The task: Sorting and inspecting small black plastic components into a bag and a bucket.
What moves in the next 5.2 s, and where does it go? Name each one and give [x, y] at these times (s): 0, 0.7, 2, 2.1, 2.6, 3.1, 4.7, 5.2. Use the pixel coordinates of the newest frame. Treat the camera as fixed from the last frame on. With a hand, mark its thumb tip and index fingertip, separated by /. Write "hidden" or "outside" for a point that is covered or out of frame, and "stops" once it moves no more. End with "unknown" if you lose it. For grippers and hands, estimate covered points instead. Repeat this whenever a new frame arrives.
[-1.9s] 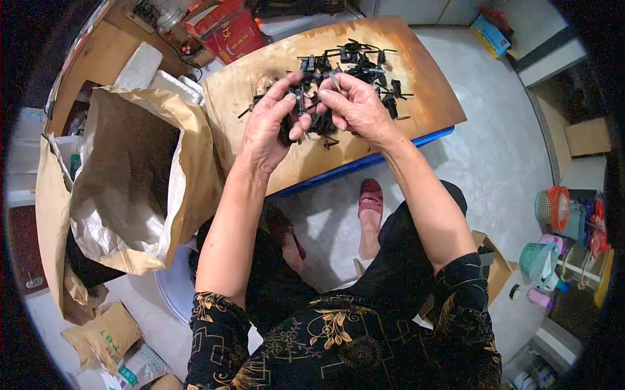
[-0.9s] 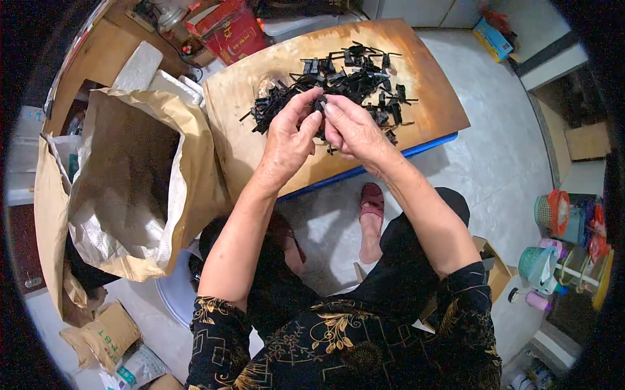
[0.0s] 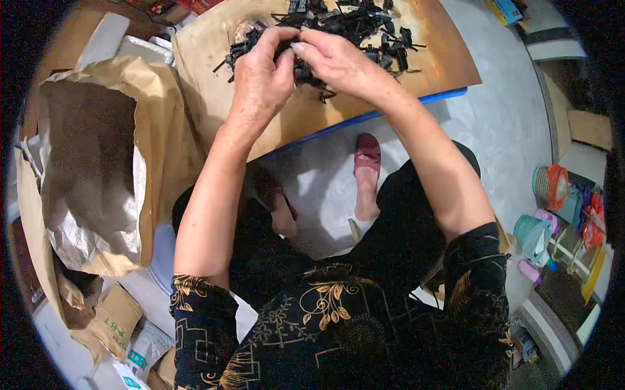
white plastic bucket: [164, 257] [164, 257] [173, 255] [174, 254] [187, 255] [193, 254] [174, 278] [174, 278]
small metal trimming blade: [296, 42] [378, 64] [366, 73] [361, 76] [411, 85] [458, 112] hidden hidden
left hand: [290, 48]/[294, 32] [168, 277]/[165, 268] [191, 261]/[188, 256] [192, 260]/[189, 256] [201, 262]/[201, 256] [205, 259]/[205, 254] [200, 256]/[195, 250] [185, 256]/[184, 253]
right hand: [297, 47]/[294, 49] [385, 74]/[376, 64] [361, 80]/[358, 80] [359, 82]/[355, 82] [411, 94]/[405, 89] [453, 117]/[448, 113] unknown

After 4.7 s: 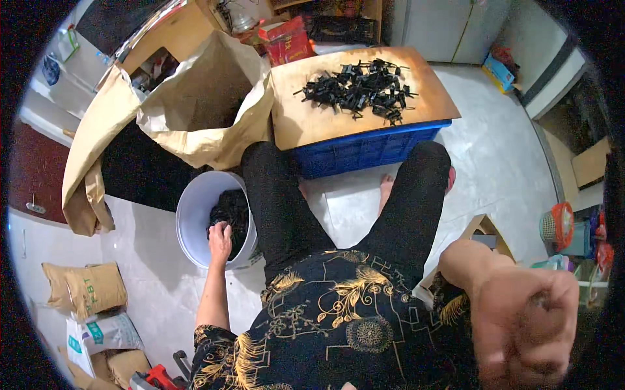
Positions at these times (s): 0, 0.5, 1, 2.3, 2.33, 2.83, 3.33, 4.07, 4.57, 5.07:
small metal trimming blade: hidden hidden hidden [362, 57] [360, 56] [351, 65] [345, 71] [343, 70] [341, 74] [338, 78]
black plastic parts: hidden hidden hidden [348, 77] [347, 78] [337, 81] stops
left hand: [228, 226]/[225, 223] [223, 204]/[224, 201] [327, 137]/[331, 134] [345, 75]/[351, 82] [346, 77]/[351, 84] [345, 82]/[342, 79] [344, 87]/[341, 78] [341, 81]/[337, 74] stops

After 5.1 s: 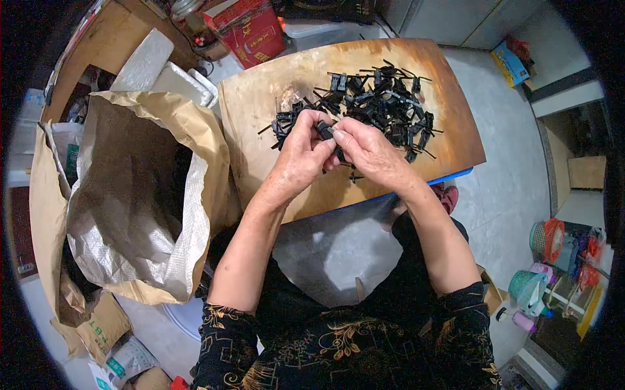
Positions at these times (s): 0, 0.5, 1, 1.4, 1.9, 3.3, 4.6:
small metal trimming blade: [333, 129] [321, 124] [361, 114] [357, 118] [342, 115] [361, 159] [352, 137]
black plastic parts: [324, 131] [314, 126] [316, 124] [340, 144] [333, 123] [291, 124] hidden
left hand: [335, 139]/[331, 126] [323, 135]/[318, 120] [313, 119]/[317, 101] [338, 140]/[353, 121] [333, 135]/[336, 112] [288, 119]/[292, 106] [340, 129]/[328, 113]
right hand: [338, 132]/[341, 142] [325, 130]/[328, 130] [348, 120]/[344, 121] [346, 129]/[338, 131] [345, 117]/[334, 125] [365, 167]/[374, 164] [354, 140]/[352, 139]

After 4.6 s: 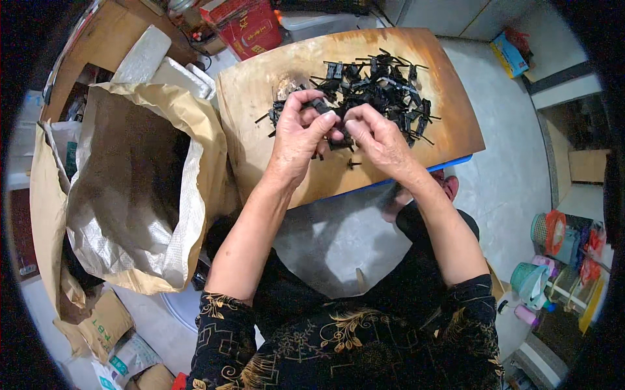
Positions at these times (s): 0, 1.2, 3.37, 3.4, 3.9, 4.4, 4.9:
small metal trimming blade: [348, 122] hidden [316, 109] [316, 110] [411, 122] [406, 138] [368, 127]
black plastic parts: hidden hidden hidden hidden [284, 138] [316, 156] [332, 171]
small black plastic part: [321, 107] [287, 105] [316, 104] [315, 104] [288, 115] hidden hidden
left hand: [335, 113]/[323, 98] [294, 109]/[292, 89] [315, 119]/[316, 98] [313, 119]/[314, 97] [282, 102]/[291, 97] [321, 114]/[326, 129] [362, 130]/[361, 116]
right hand: [350, 124]/[348, 123] [300, 107]/[303, 110] [321, 113]/[310, 102] [318, 113]/[308, 102] [404, 132]/[411, 129] [409, 144]/[416, 143] [367, 139]/[373, 141]

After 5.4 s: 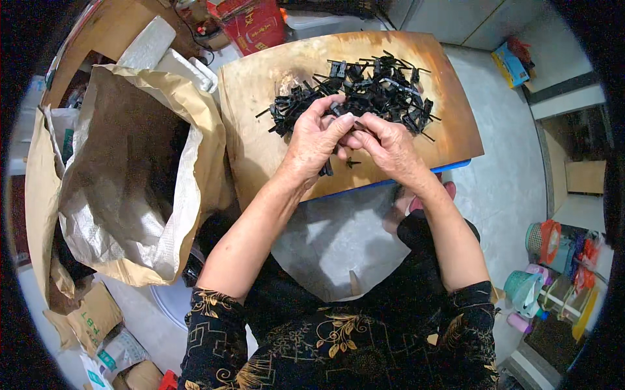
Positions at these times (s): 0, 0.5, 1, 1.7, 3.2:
small metal trimming blade: [355, 121] [349, 119] [340, 119] [365, 104] [342, 109]
black plastic parts: [325, 167] [323, 174] [318, 164] [310, 150] [320, 169]
small black plastic part: [338, 109] [337, 117] [333, 121] [319, 117] [339, 107]
left hand: [353, 117]/[343, 101] [351, 127]/[346, 110] [338, 132]/[334, 113] [324, 104]/[328, 87] [339, 117]/[340, 101]
right hand: [356, 132]/[357, 130] [356, 120]/[350, 128] [342, 125]/[343, 129] [359, 110]/[352, 116] [347, 111]/[335, 108]

